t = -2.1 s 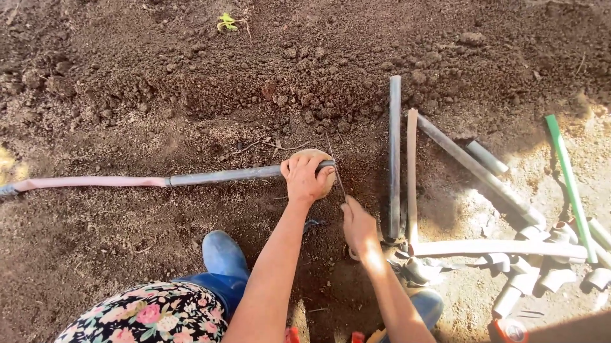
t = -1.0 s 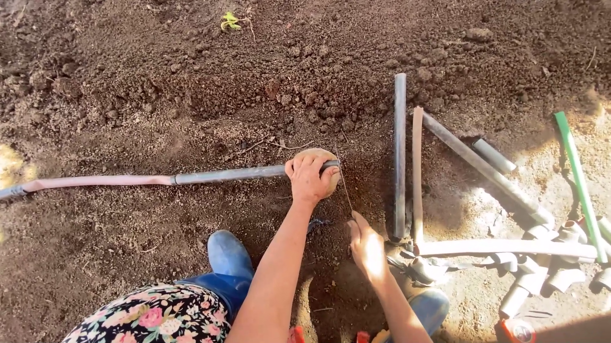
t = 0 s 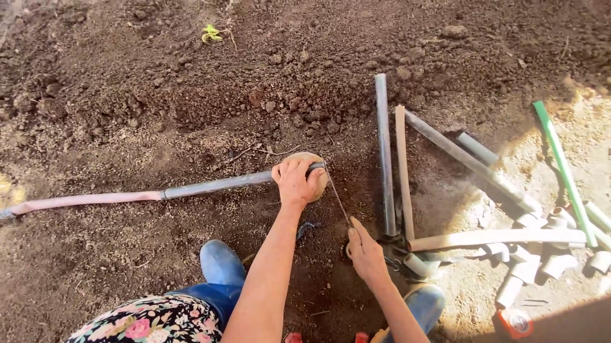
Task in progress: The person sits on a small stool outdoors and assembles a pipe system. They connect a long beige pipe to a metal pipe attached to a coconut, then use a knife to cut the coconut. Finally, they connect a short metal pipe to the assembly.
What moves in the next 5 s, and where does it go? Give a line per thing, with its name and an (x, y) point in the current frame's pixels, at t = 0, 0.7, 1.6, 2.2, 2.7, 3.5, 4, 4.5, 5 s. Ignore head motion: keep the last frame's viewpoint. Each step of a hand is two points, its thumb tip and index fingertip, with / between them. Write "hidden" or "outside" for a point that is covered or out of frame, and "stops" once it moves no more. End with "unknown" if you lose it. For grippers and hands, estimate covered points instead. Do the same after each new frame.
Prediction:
long gray and pink pipe assembly: (113, 198) (114, 193) (106, 227) (60, 267) (67, 241) (59, 249) (53, 255) (67, 255) (71, 261)
hacksaw blade knife: (337, 197) (325, 167) (397, 183) (336, 133) (343, 141) (354, 147) (294, 190) (302, 178) (307, 177)
left hand: (317, 170)/(316, 163) (324, 168)/(316, 159) (300, 168)/(294, 147) (275, 226)/(279, 199) (294, 202)/(302, 179) (293, 200)/(294, 177) (283, 169)/(277, 150) (299, 182)/(289, 157) (302, 189)/(293, 166)
right hand: (351, 231)/(350, 221) (337, 196)/(335, 191) (373, 230)/(377, 214) (316, 209)/(312, 198) (321, 201)/(316, 200) (337, 209)/(326, 211) (320, 263)/(321, 224) (325, 243)/(324, 213) (324, 242)/(324, 213)

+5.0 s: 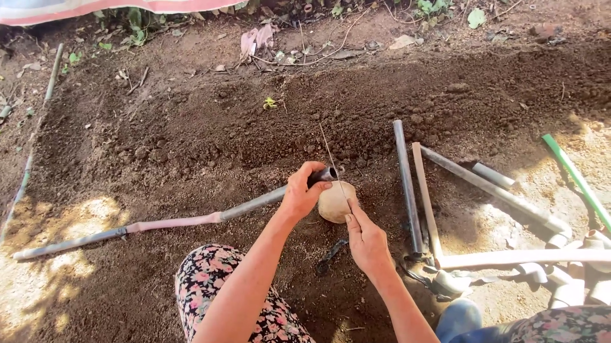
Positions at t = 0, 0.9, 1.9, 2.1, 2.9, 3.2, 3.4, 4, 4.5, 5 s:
long gray and pink pipe assembly: (188, 221) (194, 227) (191, 230) (192, 230) (193, 233) (195, 233) (192, 233) (195, 234) stops
hacksaw blade knife: (336, 171) (334, 172) (343, 187) (356, 160) (333, 169) (344, 163) (332, 166) (343, 170) (331, 171) (377, 165)
left hand: (334, 185)/(327, 170) (327, 174)/(320, 161) (337, 186)/(330, 172) (336, 186)/(329, 170) (338, 191)/(333, 175) (336, 183)/(330, 168) (331, 177)/(324, 162) (345, 196)/(340, 181) (330, 173)/(324, 160) (348, 203)/(343, 185)
right hand: (349, 216)/(350, 200) (351, 217)/(351, 199) (351, 206)/(355, 191) (363, 202)/(365, 190) (352, 208)/(353, 197) (362, 204)/(362, 193) (355, 210)/(356, 197) (360, 206)/(360, 195) (349, 215)/(351, 198) (370, 197)/(370, 200)

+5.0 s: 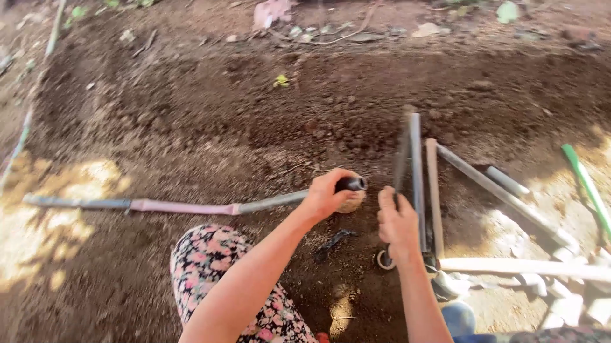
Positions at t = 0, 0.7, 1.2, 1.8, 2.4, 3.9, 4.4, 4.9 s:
long gray and pink pipe assembly: (199, 209) (192, 210) (194, 206) (184, 180) (192, 183) stops
hacksaw blade knife: (402, 160) (364, 170) (374, 164) (354, 173) (386, 183) (377, 239) stops
thin beige pipe: (435, 198) (435, 198) (435, 198) (435, 198) (435, 198) (432, 194) (471, 175) (449, 182)
left hand: (358, 194)/(356, 176) (330, 225)/(321, 206) (301, 216)/(303, 214) (300, 202)/(296, 192) (342, 232)/(340, 215) (357, 241)/(355, 222) stops
right hand: (384, 191)/(382, 195) (355, 211)/(360, 220) (364, 210)/(365, 214) (338, 201)/(341, 201) (375, 197)/(379, 199) (423, 238)/(427, 234) (437, 221)/(438, 225) (437, 223)/(438, 228)

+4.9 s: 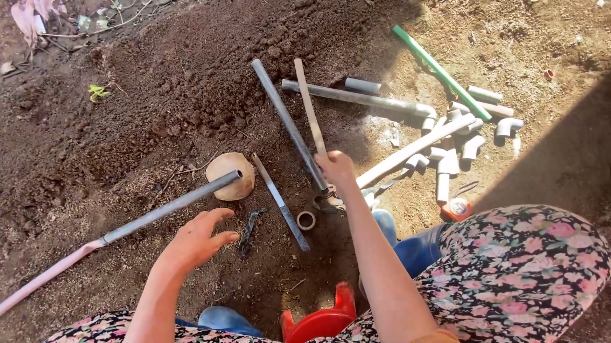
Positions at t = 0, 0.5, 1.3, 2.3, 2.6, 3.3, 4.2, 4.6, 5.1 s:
long gray and pink pipe assembly: (59, 268) (59, 268) (59, 268) (59, 268) (59, 268) (59, 268) (59, 268) (59, 268) (73, 270)
long cream pipe: (411, 151) (410, 149) (400, 143) stops
pipe stub with elbow fitting: (444, 178) (444, 178) (433, 168) (328, 120) stops
short gray pipe: (363, 86) (363, 86) (363, 86) (363, 86) (363, 86) (364, 85) (217, 169) (205, 167) (175, 153)
left hand: (238, 236)/(233, 215) (238, 235)/(235, 215) (240, 231)/(237, 213) (243, 233)/(242, 215) (246, 228)/(244, 211) (229, 232)/(229, 218) (243, 242)/(237, 220) (222, 223)/(199, 196) (217, 179)/(189, 157)
right hand: (320, 158)/(324, 161) (376, 166)/(384, 164) (441, 163)/(427, 170) (369, 152)/(367, 152) (355, 143)/(353, 140) (376, 95)/(376, 86) (224, 172)/(229, 162) (209, 174)/(221, 157) (188, 159)/(199, 133)

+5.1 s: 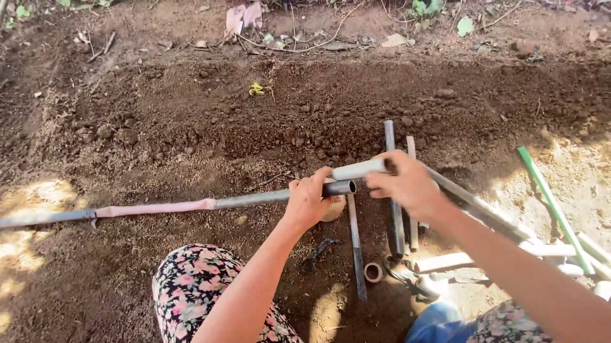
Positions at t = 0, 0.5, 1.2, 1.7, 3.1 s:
short gray pipe: (361, 170) (388, 184) (382, 203) (386, 200) (370, 200)
left hand: (337, 199)/(329, 172) (339, 201)/(340, 179) (341, 215)/(343, 194) (336, 213)/(341, 192) (360, 211)/(357, 187)
right hand: (366, 179)/(374, 163) (395, 191)/(395, 181) (379, 212)/(375, 198) (381, 211)/(373, 194) (373, 212)/(362, 195)

